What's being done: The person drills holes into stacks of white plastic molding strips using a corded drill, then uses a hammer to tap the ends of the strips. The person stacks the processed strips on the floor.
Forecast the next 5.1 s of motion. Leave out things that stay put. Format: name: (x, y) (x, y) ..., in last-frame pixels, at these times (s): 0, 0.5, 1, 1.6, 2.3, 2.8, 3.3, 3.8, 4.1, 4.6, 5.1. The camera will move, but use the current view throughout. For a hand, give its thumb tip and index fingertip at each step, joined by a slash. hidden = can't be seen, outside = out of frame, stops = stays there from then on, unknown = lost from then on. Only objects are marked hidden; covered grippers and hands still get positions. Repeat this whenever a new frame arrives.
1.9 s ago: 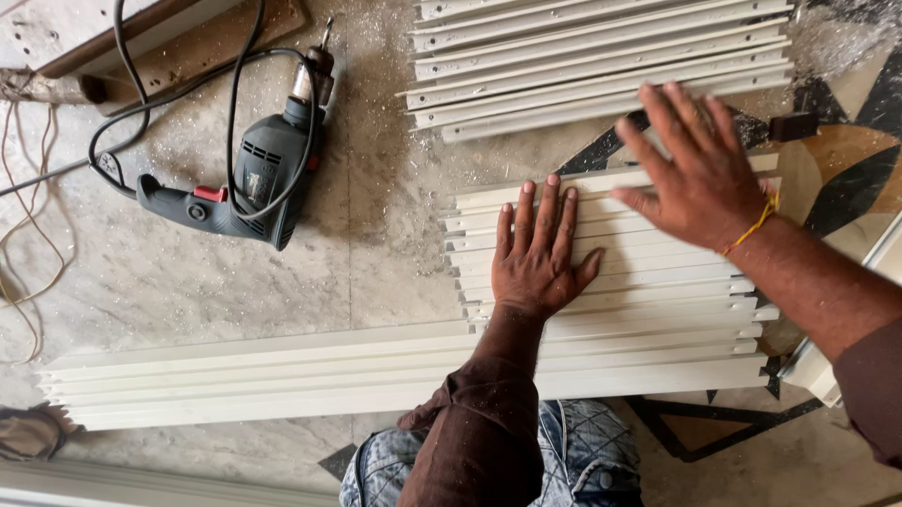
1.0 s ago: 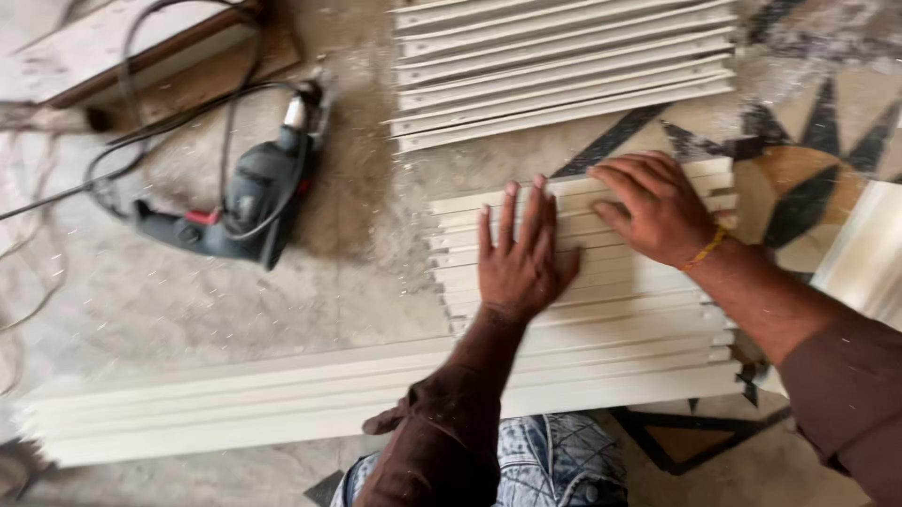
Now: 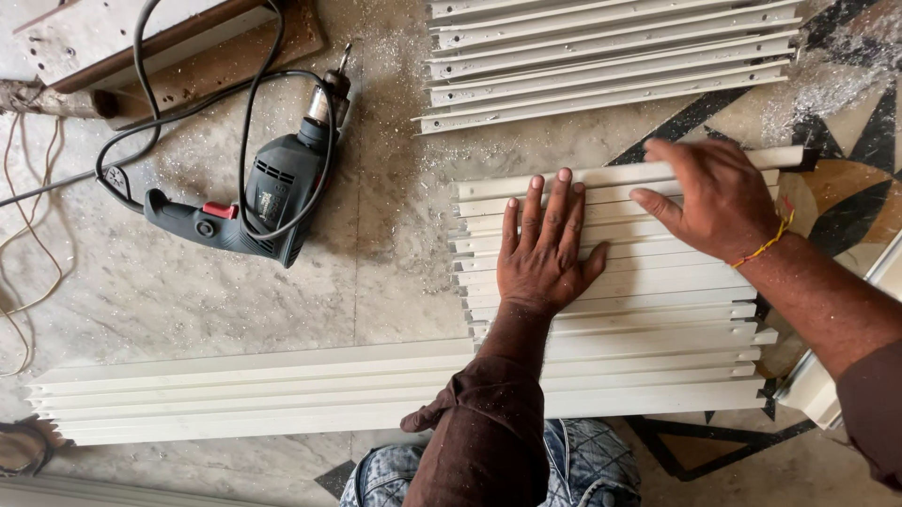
short white molding strip: (603, 100) (600, 112) (609, 156) (614, 158) (616, 162) (627, 159) (623, 146) stops
short white molding strip: (609, 73) (609, 73) (609, 73) (609, 73) (609, 73) (609, 73) (609, 73) (610, 124) (624, 137) stops
short white molding strip: hidden hidden (612, 46) (612, 46) (612, 46) (612, 46) (612, 46) (612, 46) (612, 46) (612, 58) (629, 114)
left hand: (604, 241)/(580, 183) (604, 244)/(577, 181) (605, 244)/(578, 181) (606, 245)/(577, 183) (608, 242)/(580, 180) (599, 219)/(575, 161) (603, 212)/(569, 149) (605, 212)/(574, 144) (607, 212)/(582, 141) stops
right hand: (635, 194)/(656, 155) (613, 176)/(632, 110) (641, 163)/(664, 136) (645, 160)/(659, 139) (643, 167)/(643, 145) (610, 164)/(635, 147) (609, 142)/(627, 82) (618, 138)/(625, 101) (644, 155)/(651, 132) (619, 133)/(630, 78) (647, 131)/(654, 103)

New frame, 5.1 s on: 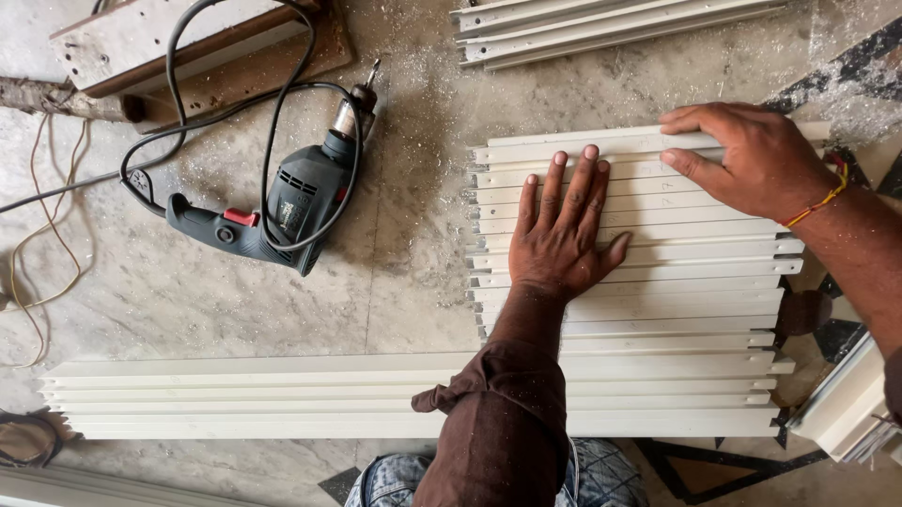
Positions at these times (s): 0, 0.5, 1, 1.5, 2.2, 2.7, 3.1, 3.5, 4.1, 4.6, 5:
grey corded electric drill: (303, 194) (303, 194) (303, 194) (303, 194) (303, 194) (303, 194) (303, 194) (303, 194) (309, 426) outside outside
short white molding strip: (631, 27) (631, 27) (646, 106) (655, 107) (653, 112) (653, 112) (653, 112) (653, 112) hidden hidden hidden
short white molding strip: (620, 4) (620, 4) (620, 4) (620, 4) (649, 37) (647, 85) stops
left hand: (628, 233)/(605, 160) (634, 227)/(590, 155) (633, 227)/(593, 155) (632, 204)/(599, 131) (629, 183)/(592, 106) (633, 178)/(602, 104) (626, 177)/(601, 105) (416, 186)/(374, 145) (344, 480)/(279, 364) outside outside
right hand: (671, 157)/(679, 129) (645, 130)/(664, 55) (654, 112)/(667, 80) (635, 131)/(656, 89) (680, 61)/(707, 21) (681, 87)/(683, 75) (633, 114)/(670, 83) (631, 101)/(671, 72) (630, 101)/(670, 63) outside/(519, 470) outside

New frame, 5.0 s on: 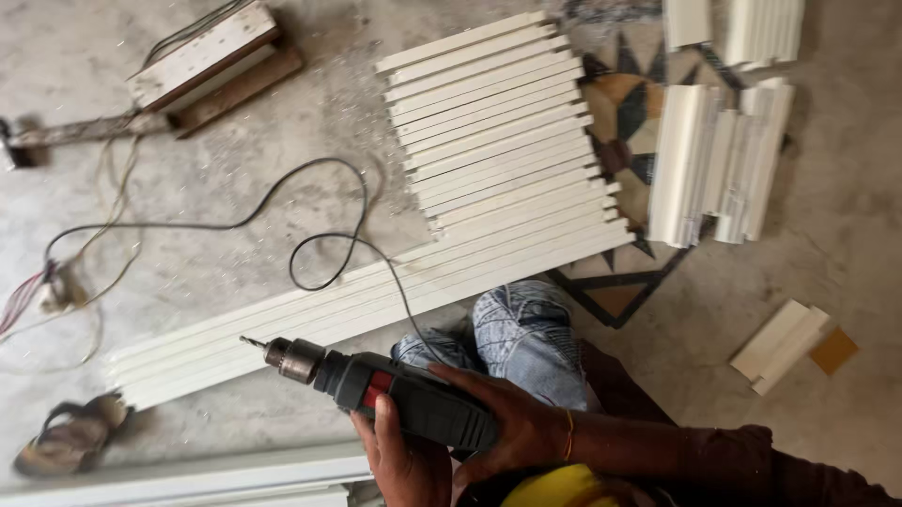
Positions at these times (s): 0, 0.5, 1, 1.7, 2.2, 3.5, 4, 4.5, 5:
grey corded electric drill: (409, 401) (662, 343) (856, 284) (724, 286) (713, 278) (694, 253) (686, 252) (690, 258) (693, 258)
left hand: (380, 404)/(374, 374) (449, 416)/(443, 418) (438, 381)/(428, 378) (534, 279)/(543, 234) stops
right hand: (461, 480)/(437, 361) (734, 399)/(629, 336) (847, 337)/(843, 294) (734, 327)/(746, 283) (723, 315)/(736, 276) (706, 293)/(709, 241) (712, 298)/(695, 236) (717, 307)/(700, 244) (718, 307)/(689, 241)

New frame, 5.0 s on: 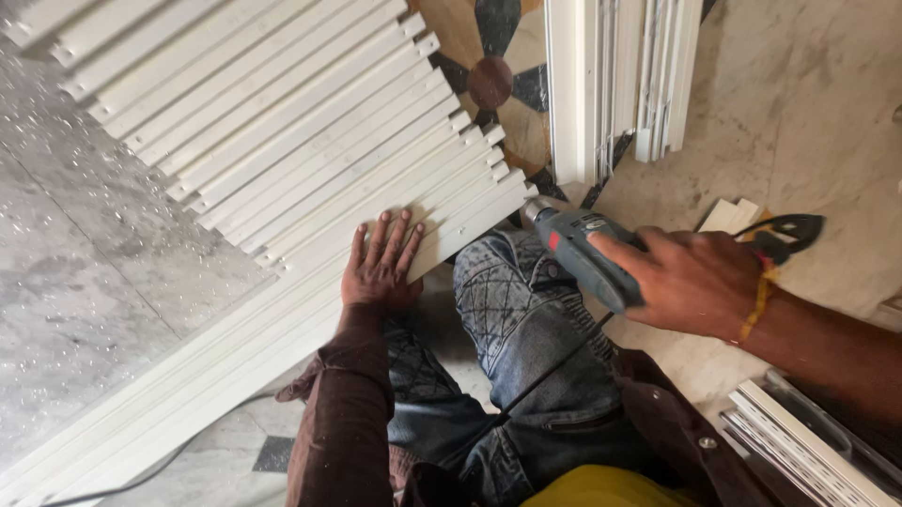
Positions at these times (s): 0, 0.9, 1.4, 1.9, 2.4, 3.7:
grey corded electric drill: (595, 258) (604, 262) (602, 263) (600, 260) (592, 247) (606, 238)
right hand: (631, 311)/(588, 231) (628, 306)/(617, 238) (628, 312)/(612, 230) (650, 312)/(597, 232) (638, 300)/(574, 216) (655, 285)/(604, 209)

